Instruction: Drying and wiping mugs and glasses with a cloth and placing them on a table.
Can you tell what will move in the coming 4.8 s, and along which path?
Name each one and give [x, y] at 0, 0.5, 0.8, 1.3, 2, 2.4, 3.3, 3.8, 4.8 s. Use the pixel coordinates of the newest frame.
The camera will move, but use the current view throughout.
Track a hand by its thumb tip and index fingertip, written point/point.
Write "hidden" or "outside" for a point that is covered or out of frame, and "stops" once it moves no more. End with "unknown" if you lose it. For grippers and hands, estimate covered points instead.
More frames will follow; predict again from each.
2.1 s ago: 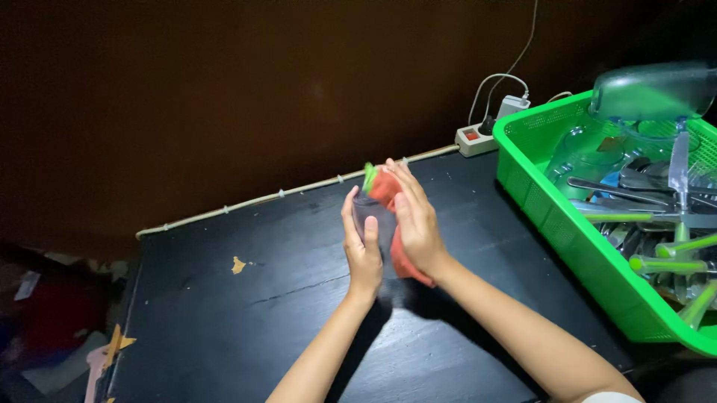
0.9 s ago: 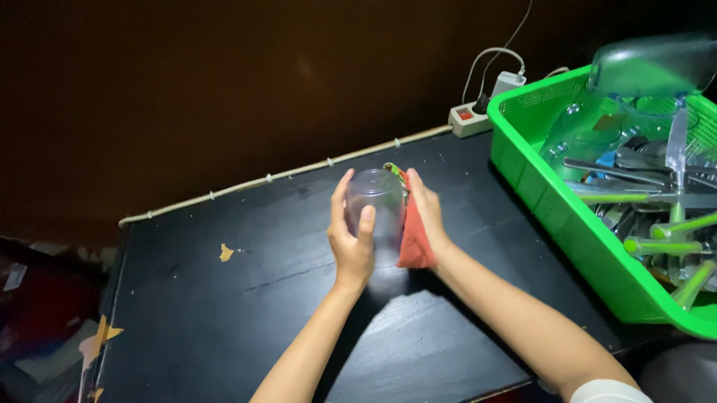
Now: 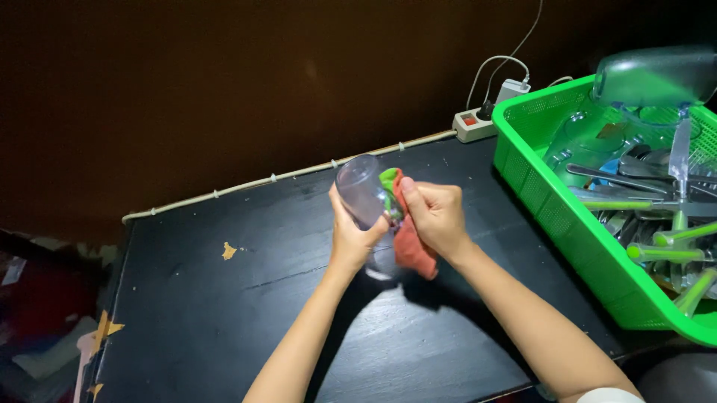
translucent purple plastic mug: [369, 201] [354, 205] [385, 221] [402, 246] [396, 230] [383, 224] [371, 219] [331, 193] [366, 206]
orange and green cloth: [409, 232] [372, 240] [405, 237] [447, 234] [439, 230] [421, 239] [415, 230] [373, 218] [392, 220]
left hand: [387, 215]/[347, 173] [356, 200]/[340, 183] [391, 211]/[376, 189] [402, 232]/[405, 203] [392, 216]/[374, 186] [383, 208]/[364, 182] [344, 211]/[346, 212] [302, 185]/[308, 188] [331, 197]/[336, 194]
right hand: [414, 182]/[418, 205] [371, 216]/[362, 184] [412, 178]/[392, 166] [405, 180]/[382, 193] [417, 170]/[387, 170] [414, 177]/[397, 163] [428, 174]/[421, 176] [356, 252]/[371, 206] [394, 197]/[372, 200]

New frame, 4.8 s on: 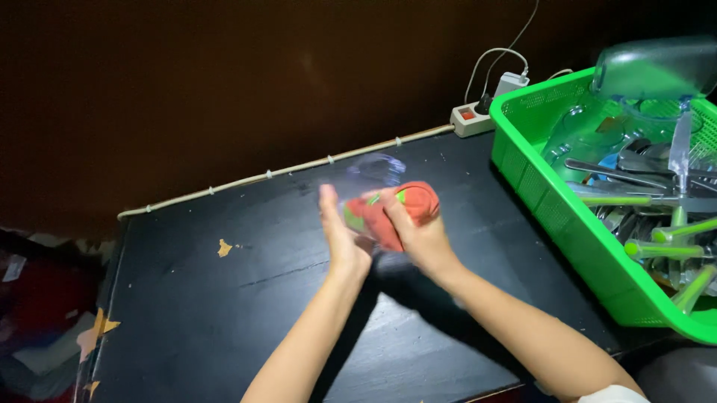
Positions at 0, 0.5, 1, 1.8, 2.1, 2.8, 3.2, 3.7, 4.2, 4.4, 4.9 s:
translucent purple plastic mug: [364, 199] [349, 200] [356, 198] [373, 208] [363, 206] [376, 217] [336, 196] [359, 191] [358, 190] [396, 208] [384, 203]
orange and green cloth: [390, 213] [360, 202] [374, 210] [381, 207] [366, 207] [382, 218] [371, 204] [384, 204] [383, 212] [431, 183] [418, 186]
left hand: [330, 190]/[334, 187] [308, 195]/[345, 184] [341, 195]/[328, 187] [352, 204]/[364, 191] [323, 202]/[367, 202] [334, 212]/[365, 192] [304, 204]/[299, 179] [341, 195]/[331, 166] [334, 184]/[328, 157] [381, 190]/[375, 163] [354, 181]/[359, 159]
right hand: [392, 189]/[371, 193] [367, 274]/[368, 205] [361, 230]/[364, 192] [432, 170]/[366, 188] [384, 217]/[363, 210] [418, 176]/[357, 180] [376, 225]/[374, 184] [363, 216]/[388, 164] [368, 217]/[390, 170] [423, 176]/[408, 154] [406, 176]/[402, 146]

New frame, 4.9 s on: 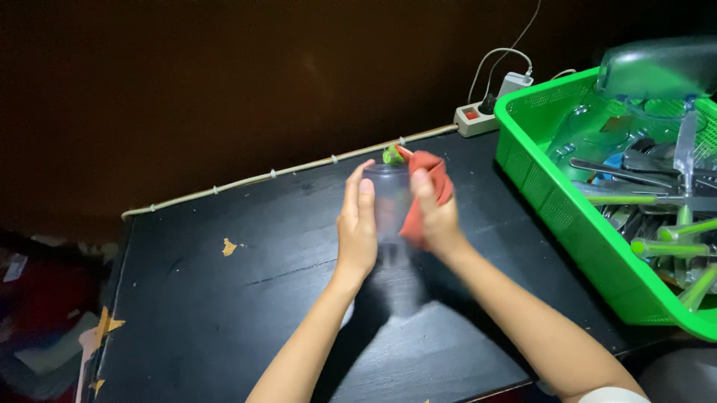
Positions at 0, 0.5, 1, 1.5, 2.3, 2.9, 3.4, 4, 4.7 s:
translucent purple plastic mug: [389, 205] [381, 204] [359, 189] [365, 196] [411, 240] [348, 203] [385, 203] [373, 192] [383, 198]
orange and green cloth: [423, 188] [427, 189] [408, 226] [385, 215] [443, 221] [402, 213] [442, 213] [433, 212] [444, 204]
left hand: [360, 182]/[365, 161] [345, 192]/[349, 159] [371, 196]/[336, 161] [382, 199]/[338, 158] [427, 268]/[413, 188] [360, 188]/[327, 168] [392, 217]/[349, 170] [367, 194]/[334, 166] [372, 191]/[356, 170]
right hand: [412, 178]/[408, 149] [409, 171]/[401, 170] [391, 214]/[394, 206] [388, 238]/[398, 186] [419, 170]/[388, 186] [412, 202]/[392, 209] [446, 176]/[425, 190] [426, 177]/[415, 189] [428, 195]/[418, 198]

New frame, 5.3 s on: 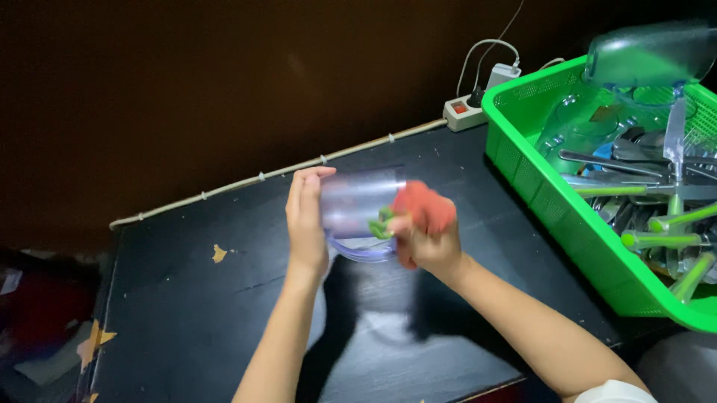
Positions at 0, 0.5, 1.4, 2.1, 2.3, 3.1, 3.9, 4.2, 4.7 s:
translucent purple plastic mug: [363, 204] [347, 205] [350, 196] [336, 237] [358, 249] [316, 233] [135, 228] [29, 262] [33, 248]
orange and green cloth: [418, 215] [416, 207] [422, 195] [374, 194] [364, 243] [389, 211] [226, 208] [131, 231] [173, 246]
left hand: [313, 178]/[327, 173] [322, 188]/[324, 177] [384, 215]/[344, 197] [372, 258]/[333, 207] [352, 260]/[369, 238] [340, 253]/[330, 210] [82, 299]/[68, 280] [63, 324]/[55, 302] [66, 315]/[64, 293]
right hand: [391, 227]/[398, 232] [383, 226]/[387, 223] [423, 202]/[410, 181] [377, 237]/[370, 185] [369, 279]/[346, 241] [373, 205]/[370, 218] [205, 212]/[221, 206] [107, 245]/[133, 237] [65, 264]/[111, 247]

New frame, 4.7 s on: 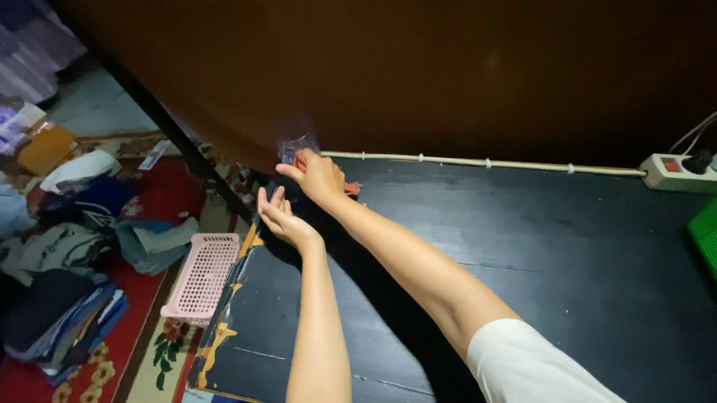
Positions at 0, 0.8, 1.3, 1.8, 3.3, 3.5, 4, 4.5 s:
translucent purple plastic mug: [297, 142] [440, 160] stops
translucent purple plastic mug: outside outside outside hidden [522, 236] [540, 246] [536, 249] [542, 249]
orange and green cloth: [347, 187] [680, 135] outside hidden [519, 235] [514, 238] stops
left hand: [261, 204]/[261, 187] [332, 201]/[322, 187] [354, 207]/[356, 193] [535, 174]/[553, 166] [468, 219]/[486, 224] [486, 228]/[499, 227] [476, 231]/[490, 227] [471, 231]/[481, 223]
right hand: [278, 166]/[305, 167] [686, 117]/[693, 96] outside unknown

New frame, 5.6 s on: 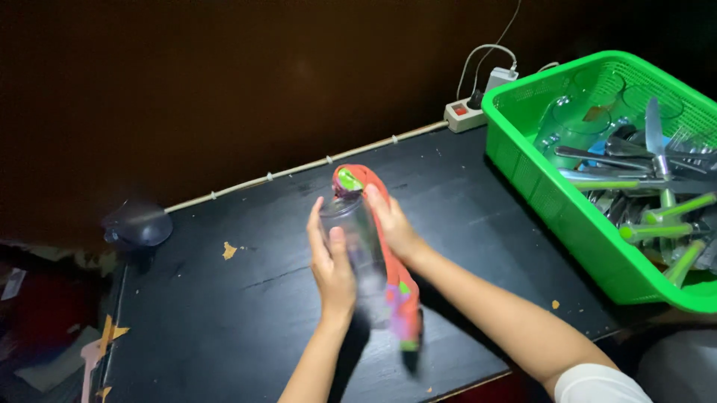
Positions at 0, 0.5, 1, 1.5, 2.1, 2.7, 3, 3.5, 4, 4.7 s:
translucent purple plastic mug: [352, 237] [348, 239] [346, 243] [339, 239] [297, 238] [301, 238] [306, 242] [293, 235] [297, 236] [345, 253]
orange and green cloth: [390, 252] [386, 262] [383, 263] [396, 229] [404, 155] [385, 234] [344, 222] [314, 256] [326, 247] [389, 259]
left hand: [326, 229]/[311, 202] [334, 230]/[317, 203] [330, 231]/[321, 207] [314, 228]/[307, 202] [256, 229]/[255, 206] [257, 230]/[264, 211] [279, 230]/[276, 214] [285, 238]/[276, 212] [280, 242]/[274, 210] [301, 250]/[309, 208]
right hand: [366, 199]/[350, 202] [362, 210]/[349, 196] [358, 215]/[351, 195] [371, 188]/[368, 175] [396, 111]/[394, 105] [380, 250]/[377, 206] [357, 240]/[343, 204] [321, 278]/[301, 244] [323, 272]/[317, 224] [363, 208]/[333, 202]

